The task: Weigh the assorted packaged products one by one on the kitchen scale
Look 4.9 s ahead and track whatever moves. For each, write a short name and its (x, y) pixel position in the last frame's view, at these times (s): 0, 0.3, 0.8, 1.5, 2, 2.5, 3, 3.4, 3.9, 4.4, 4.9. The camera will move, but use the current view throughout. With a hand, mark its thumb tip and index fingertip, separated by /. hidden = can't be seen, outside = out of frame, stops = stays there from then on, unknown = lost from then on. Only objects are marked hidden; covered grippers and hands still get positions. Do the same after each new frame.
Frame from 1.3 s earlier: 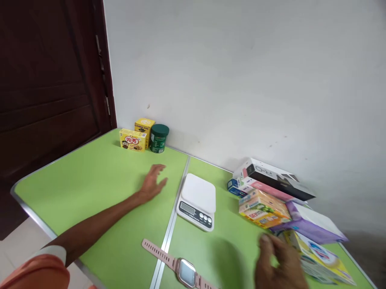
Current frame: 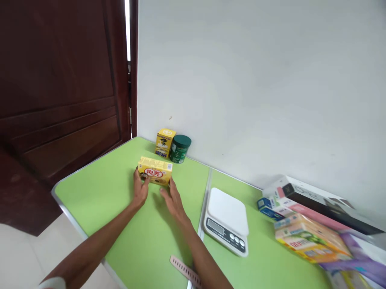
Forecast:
long yellow snack box: (155, 171) (197, 183) (242, 211) (238, 209) (258, 217) (311, 260) (317, 256) stops
dark green lidded canister: (180, 149) (180, 149) (180, 149) (180, 149) (180, 149) (180, 149) (180, 149) (180, 149) (180, 149) (177, 149) (169, 165)
left hand: (149, 177)/(141, 166) (181, 194)/(172, 176) (216, 216)/(210, 191) (202, 202)/(196, 187) (235, 239)/(227, 204) outside/(278, 249) outside/(277, 242) (202, 205)/(206, 194) (180, 162)/(173, 152) (181, 157)/(167, 151) (173, 175)/(162, 167)
right hand: (162, 189)/(169, 174) (207, 214)/(223, 194) (256, 239)/(262, 223) (285, 250)/(265, 236) (281, 257)/(291, 239) (331, 283)/(346, 281) (313, 281)/(311, 268) (244, 228)/(236, 222) (184, 161)/(185, 160) (188, 155)/(178, 155) (179, 174)/(174, 176)

